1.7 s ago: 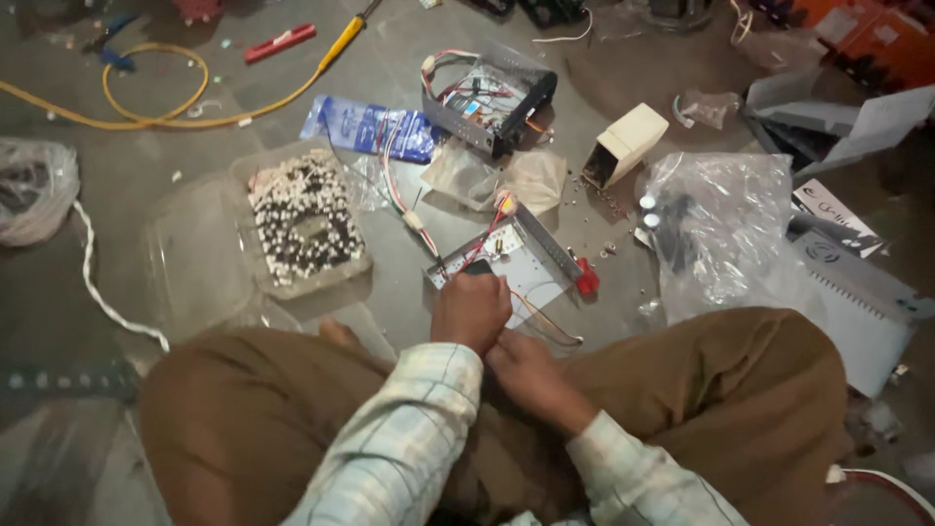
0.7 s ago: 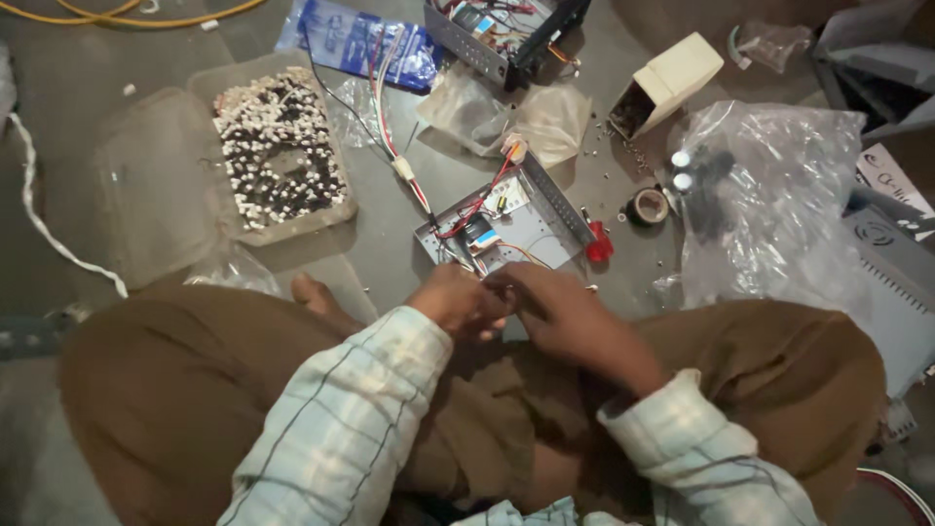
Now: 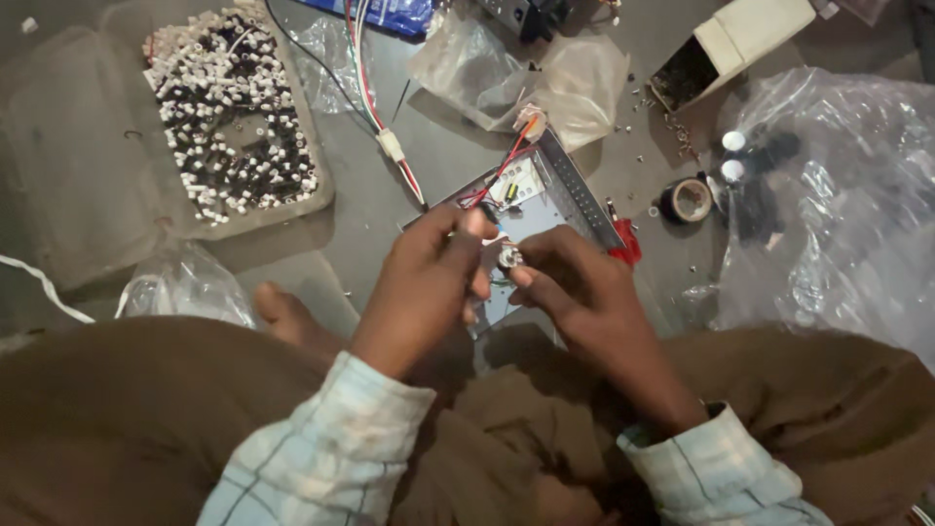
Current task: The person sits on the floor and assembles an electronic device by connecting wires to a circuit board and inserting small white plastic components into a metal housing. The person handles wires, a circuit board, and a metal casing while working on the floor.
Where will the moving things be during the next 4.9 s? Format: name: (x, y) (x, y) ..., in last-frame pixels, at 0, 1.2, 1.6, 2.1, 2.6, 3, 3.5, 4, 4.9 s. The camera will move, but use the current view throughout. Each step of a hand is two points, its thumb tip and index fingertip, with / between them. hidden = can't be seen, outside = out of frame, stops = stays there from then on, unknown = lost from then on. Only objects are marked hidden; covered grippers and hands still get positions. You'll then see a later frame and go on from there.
open grey metal casing: (520, 216) (520, 216) (520, 216) (520, 216) (520, 216) (520, 216) (520, 216) (524, 249) (528, 258)
wired circuit board with black and blue component: (486, 226) hidden (496, 231) (495, 229) (484, 238) (483, 248) stops
wired potentiometer control: (510, 257) (526, 281) (556, 283) (543, 247) (544, 271) (526, 284) (529, 298) (531, 334) (529, 333)
left hand: (482, 219)/(499, 239) (509, 285)/(517, 250) (479, 278)/(445, 245) (499, 280)/(469, 233) (450, 228)/(446, 201) (462, 247)/(466, 225) (430, 224)/(428, 196) (442, 223)/(448, 218) (472, 217)/(462, 196)
right hand: (521, 277)/(520, 262) (537, 295)/(519, 269) (551, 296)/(565, 241) (541, 264)/(536, 219) (510, 291)/(515, 264) (492, 305)/(502, 287) (498, 316)/(499, 293) (509, 355)/(501, 337) (506, 212)/(512, 198)

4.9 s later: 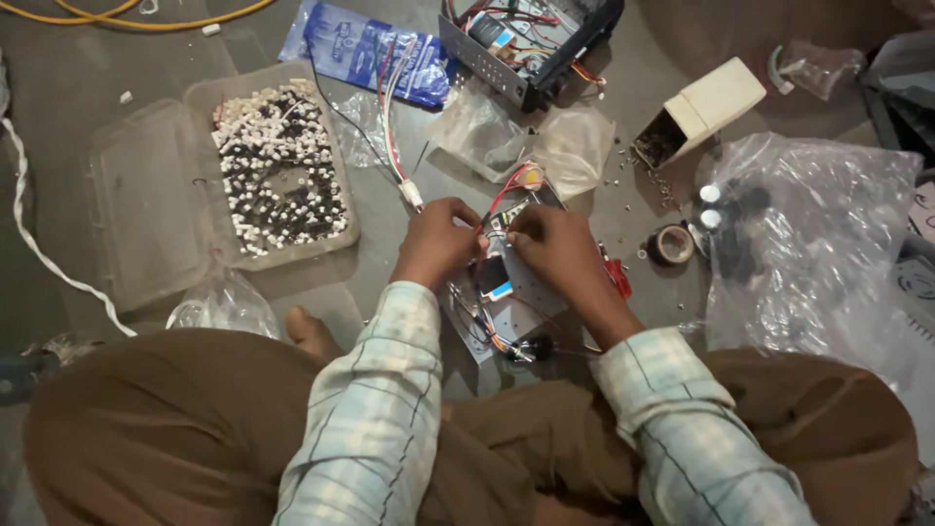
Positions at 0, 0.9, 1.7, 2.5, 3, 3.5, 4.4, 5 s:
open grey metal casing: (523, 278) (523, 278) (523, 278) (547, 271) (551, 252) (534, 247) (525, 239) (527, 242)
left hand: (483, 243)/(474, 226) (487, 219)/(478, 219) (504, 227)/(503, 227) (509, 239)/(499, 236) (512, 226)/(500, 222) (499, 225)/(502, 201) (501, 228)/(500, 205) (507, 239)/(495, 214)
right hand: (513, 238)/(518, 227) (491, 321)/(498, 307) (500, 257)/(491, 251) (562, 322)/(572, 307) (561, 260)/(574, 260) (550, 219)/(556, 205) (540, 208)/(553, 212) (541, 206)/(555, 216)

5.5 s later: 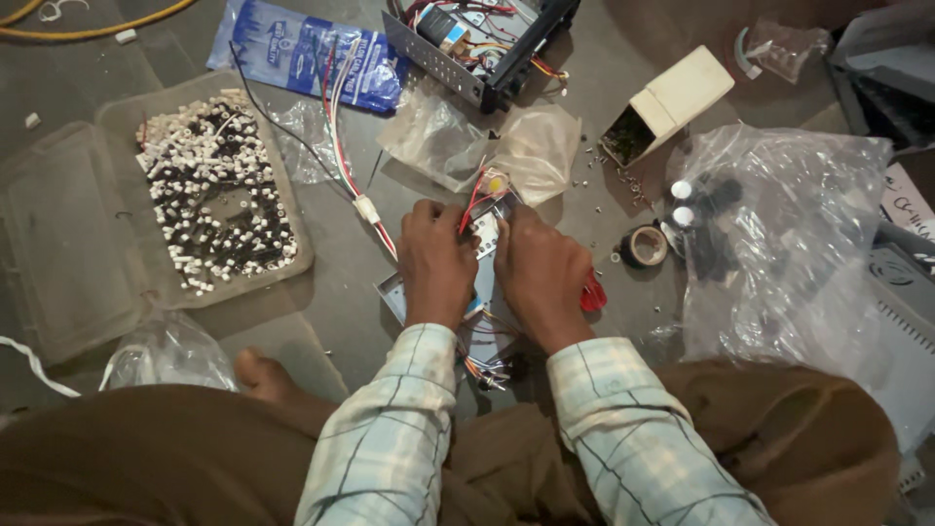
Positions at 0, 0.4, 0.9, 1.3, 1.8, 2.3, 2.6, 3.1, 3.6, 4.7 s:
open grey metal casing: (484, 275) (486, 274) (482, 276) (485, 274) (488, 275) (488, 275) (489, 274) (482, 259) (483, 253) (476, 266)
left hand: (473, 243)/(464, 213) (452, 252)/(444, 231) (462, 243)/(456, 216) (476, 241)/(459, 228) (476, 242)/(460, 241) (474, 243)/(459, 242) (464, 250)/(454, 241) (448, 244)/(435, 235) (466, 246)/(447, 235) (470, 237)/(451, 227)
right hand: (498, 223)/(517, 229) (501, 223)/(518, 226) (498, 225)/(517, 229) (499, 225)/(518, 229) (498, 226)/(516, 231) (498, 225)/(516, 230) (511, 236)/(522, 235) (507, 238)/(519, 237) (502, 232)/(513, 231) (487, 240)/(493, 229)

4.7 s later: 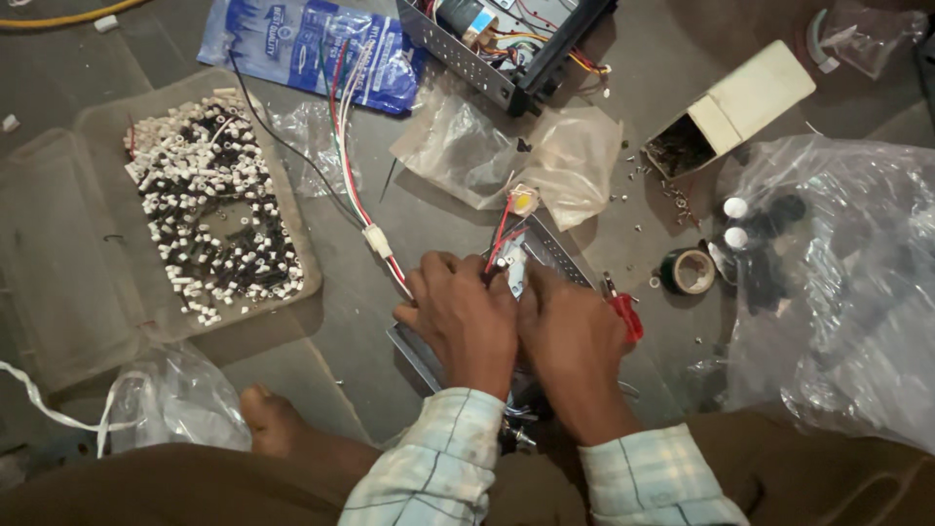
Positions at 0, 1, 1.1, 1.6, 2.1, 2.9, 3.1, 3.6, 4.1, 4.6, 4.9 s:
open grey metal casing: (511, 316) (515, 313) (516, 312) (515, 312) (512, 318) (514, 322) (515, 322) (516, 323) (512, 323) (509, 312) (542, 326)
left hand: (505, 281)/(484, 267) (504, 278)/(485, 257) (502, 279)/(485, 255) (501, 281)/(497, 253) (501, 291)/(498, 264) (503, 302)/(504, 270) (507, 307)/(505, 268) (519, 294)/(500, 260) (524, 279)/(486, 249) (527, 301)/(471, 255) (505, 402)/(452, 358)
right hand: (525, 285)/(530, 269) (521, 306)/(535, 249) (522, 307)/(535, 251) (553, 257)/(571, 233) (559, 262)/(563, 240) (551, 266)/(561, 236) (549, 267)/(560, 237) (554, 268)/(563, 239) (548, 276)/(563, 246) (541, 286)/(579, 245) (623, 345)/(679, 304)

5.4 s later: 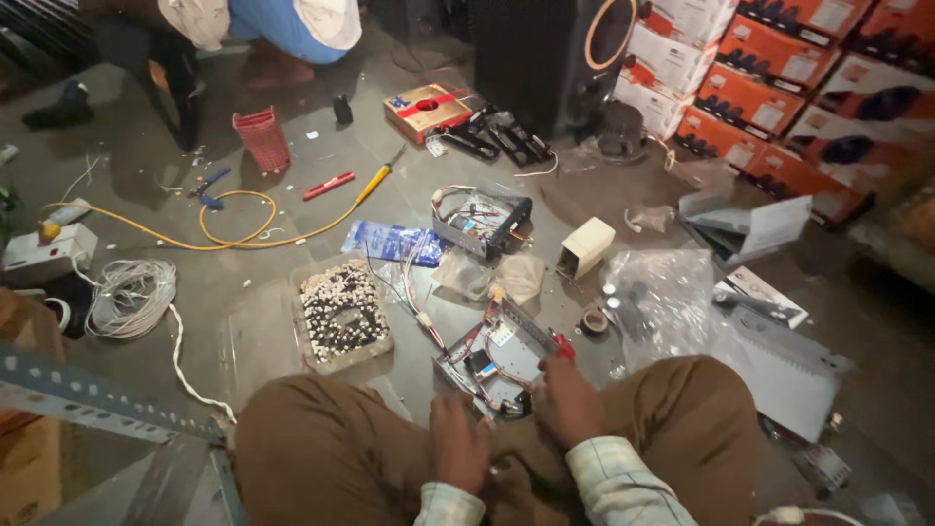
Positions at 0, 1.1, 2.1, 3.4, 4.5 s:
left hand: (485, 421)/(468, 399) (510, 459)/(492, 453) (342, 305)/(334, 303) (344, 320)/(343, 315) (336, 305)/(332, 305)
right hand: (537, 387)/(544, 369) outside (712, 424)/(724, 432) (714, 425)/(722, 426) (720, 425)/(727, 428)

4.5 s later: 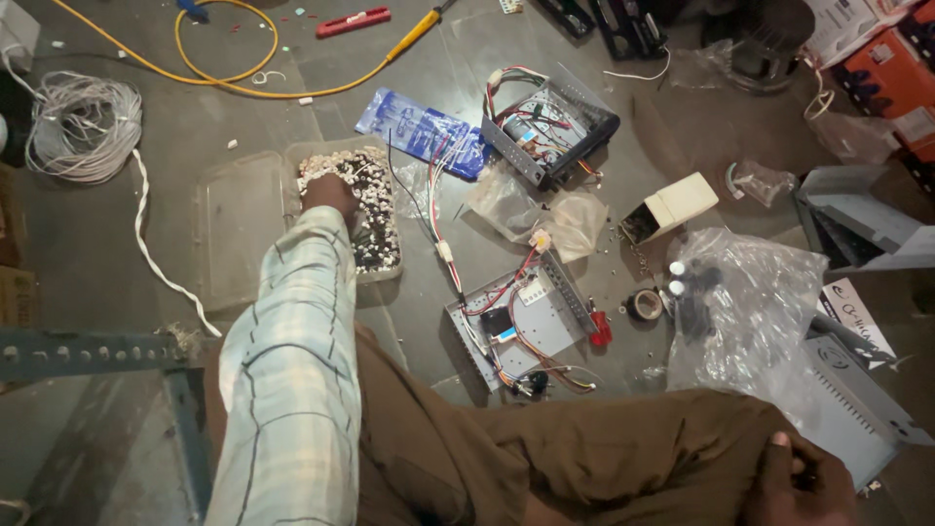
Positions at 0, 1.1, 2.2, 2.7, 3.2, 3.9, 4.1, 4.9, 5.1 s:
small dark plastic spacer: hidden hidden hidden hidden hidden (405, 168) (511, 192) (526, 204) (536, 199)
left hand: (351, 196)/(345, 194) (355, 198)/(355, 191) (343, 193)/(342, 188) (351, 203)/(356, 197) (361, 207)/(364, 201) (407, 167)/(400, 164) (505, 191)/(505, 184) (516, 200)/(522, 200) (505, 186)/(503, 184)
right hand: (780, 449)/(785, 452) (782, 442)/(783, 450) (783, 442)/(784, 450) (777, 445)/(774, 450) (776, 442)/(774, 450) (743, 403)/(760, 405) (622, 278)/(626, 262) (528, 215)/(536, 211) (543, 211)/(549, 214)

